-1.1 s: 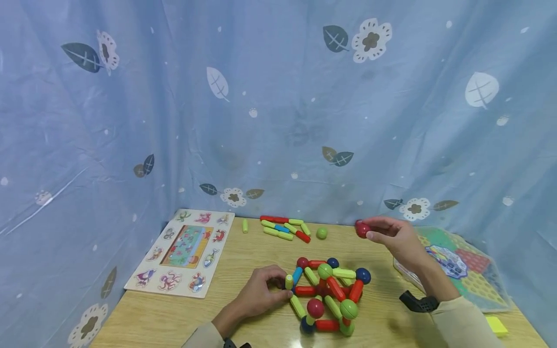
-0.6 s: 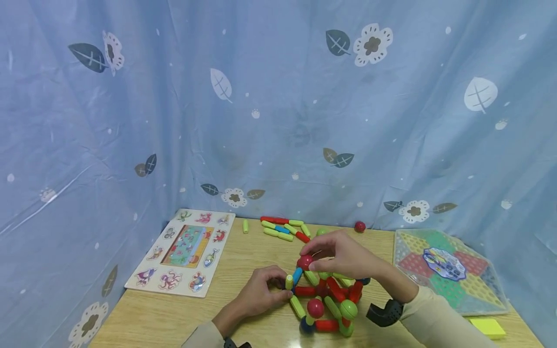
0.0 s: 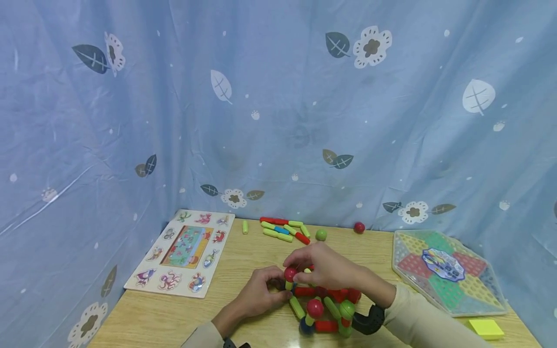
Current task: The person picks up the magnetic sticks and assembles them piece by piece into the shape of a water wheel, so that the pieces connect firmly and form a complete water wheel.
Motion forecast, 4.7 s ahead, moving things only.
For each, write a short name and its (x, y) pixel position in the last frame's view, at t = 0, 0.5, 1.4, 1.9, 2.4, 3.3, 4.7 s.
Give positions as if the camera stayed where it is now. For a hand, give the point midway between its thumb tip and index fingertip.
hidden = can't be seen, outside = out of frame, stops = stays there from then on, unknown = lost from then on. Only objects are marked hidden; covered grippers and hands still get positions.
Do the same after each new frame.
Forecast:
lime green magnetic stick: (245, 226) (245, 226) (248, 226) (249, 226) (263, 246) (301, 293) (299, 291)
left hand: (294, 291) (294, 292) (250, 229) (246, 231) (266, 247) (305, 292) (262, 258)
right hand: (291, 277) (362, 247) (360, 286) stops

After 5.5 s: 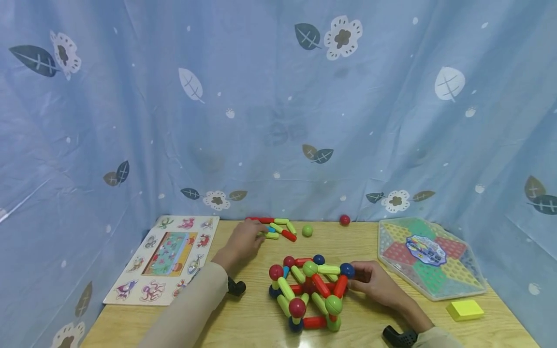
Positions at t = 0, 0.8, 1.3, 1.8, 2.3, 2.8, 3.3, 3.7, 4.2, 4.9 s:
magnetic stick-and-ball wheel structure: (310, 291) (311, 292) (298, 290) (299, 293) stops
red magnetic ball: (276, 273) (276, 273) (262, 269) (263, 268) (269, 261) (272, 255) (274, 252) (273, 251) (272, 251) (265, 259)
lime green magnetic stick: (285, 289) (285, 289) (272, 285) (269, 285) (271, 279) (272, 271) (272, 268) (271, 267) (270, 266) (269, 275)
lime green magnetic stick: hidden (246, 252) (239, 278) (279, 336) (285, 319) (284, 308) (283, 302) (284, 301) (283, 298) (292, 301)
left hand: (267, 237) (250, 239) (241, 274) (288, 331) (288, 312) (285, 298) (284, 293) (285, 292) (286, 291) (286, 318)
right hand: (345, 282) (341, 287) (330, 288) (329, 301) (333, 304) (334, 309) (333, 313) (332, 312) (331, 312) (334, 300)

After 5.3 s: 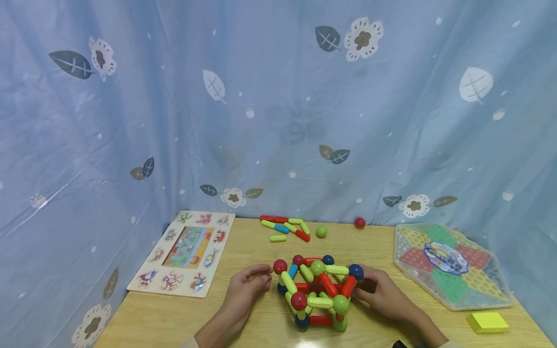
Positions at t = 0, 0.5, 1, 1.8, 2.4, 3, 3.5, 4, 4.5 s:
magnetic stick-and-ball wheel structure: (318, 292) (329, 298) stops
red magnetic ball: (280, 267) (295, 289) (306, 302) stops
lime green magnetic stick: (289, 283) (312, 302) (326, 311) stops
lime green magnetic stick: (319, 303) (348, 310) (357, 311) stops
lime green magnetic stick: (278, 239) (278, 239) (278, 239) (309, 264) (330, 297) (332, 302) (330, 299) (330, 300) (337, 306)
left hand: (271, 275) (289, 294) (282, 242) (313, 261) (333, 299) (333, 305) (329, 297) (335, 281) (333, 282)

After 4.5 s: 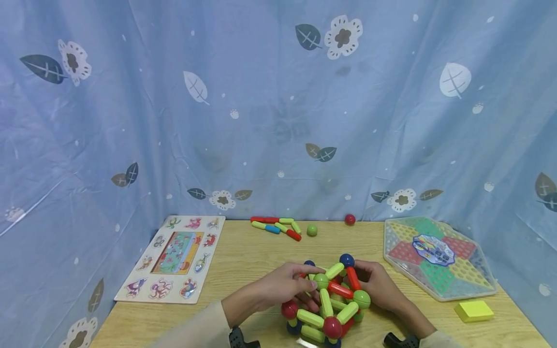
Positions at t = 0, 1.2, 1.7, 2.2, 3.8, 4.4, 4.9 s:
red magnetic ball: (290, 309) (290, 309) (290, 309) (290, 309) (290, 309) (290, 309) (281, 282)
lime green magnetic stick: (311, 318) (311, 318) (311, 318) (311, 318) (311, 318) (311, 318) (295, 296)
lime green magnetic stick: (347, 313) (347, 313) (347, 313) (347, 313) (347, 313) (347, 313) (331, 308)
lime green magnetic stick: (326, 303) (326, 303) (326, 303) (326, 303) (326, 303) (326, 303) (315, 291)
lime green magnetic stick: (259, 225) (259, 225) (259, 229) hidden (307, 298) (309, 299) (300, 278)
blue magnetic stick: (272, 229) (272, 229) (270, 229) (247, 234) (252, 262) stops
left hand: (325, 280) (262, 225) (266, 232) (240, 235) (316, 298) (296, 309) (291, 304)

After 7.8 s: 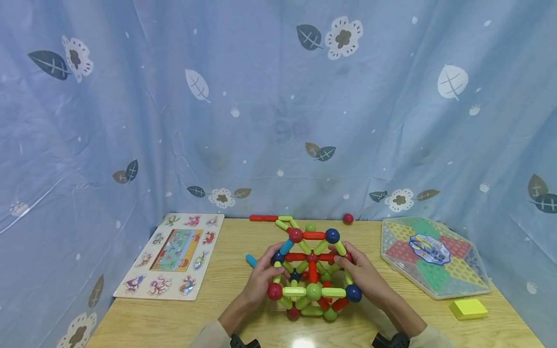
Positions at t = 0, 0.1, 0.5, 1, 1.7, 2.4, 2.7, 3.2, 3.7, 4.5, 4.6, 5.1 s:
blue magnetic stick: (252, 261) (252, 261) (252, 261) (252, 261) (252, 261) (252, 261) (254, 261) (275, 252) (321, 282) (316, 282) stops
lime green magnetic stick: (282, 224) (282, 224) (282, 224) (282, 224) (282, 224) (282, 224) (282, 224) (282, 224) (282, 224) (282, 224) (282, 224) (269, 227)
left hand: (285, 255) (284, 253) (284, 249) (283, 251) (283, 251) (249, 246) (256, 261) (281, 256) (330, 286) (278, 225) (281, 224) (285, 236)
right hand: (334, 252) (333, 250) (331, 253) (330, 253) (331, 251) (349, 246) (345, 251) stops

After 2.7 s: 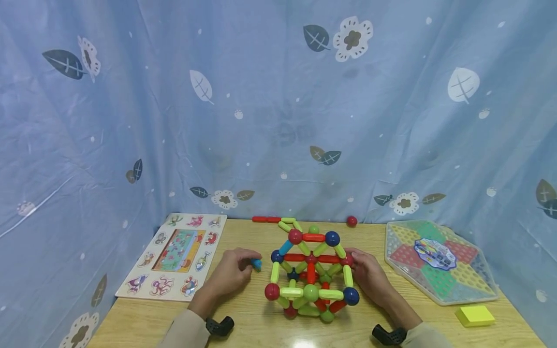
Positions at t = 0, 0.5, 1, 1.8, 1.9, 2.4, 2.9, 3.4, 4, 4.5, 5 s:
blue magnetic stick: (256, 263) (278, 254) (324, 286) stops
lime green magnetic stick: (285, 226) (285, 226) (285, 226) (285, 226) (285, 226) (272, 228) (259, 230) (297, 273) (298, 282) stops
left hand: (258, 263) (284, 259) (334, 290) (281, 227) (284, 226) (288, 238) (267, 232) (298, 271) (291, 269) (274, 258) (290, 274)
right hand: (348, 254) (349, 255) (348, 257) (347, 256) (346, 257) (346, 257) (347, 257) (346, 256) (351, 248) (362, 216) (352, 220)

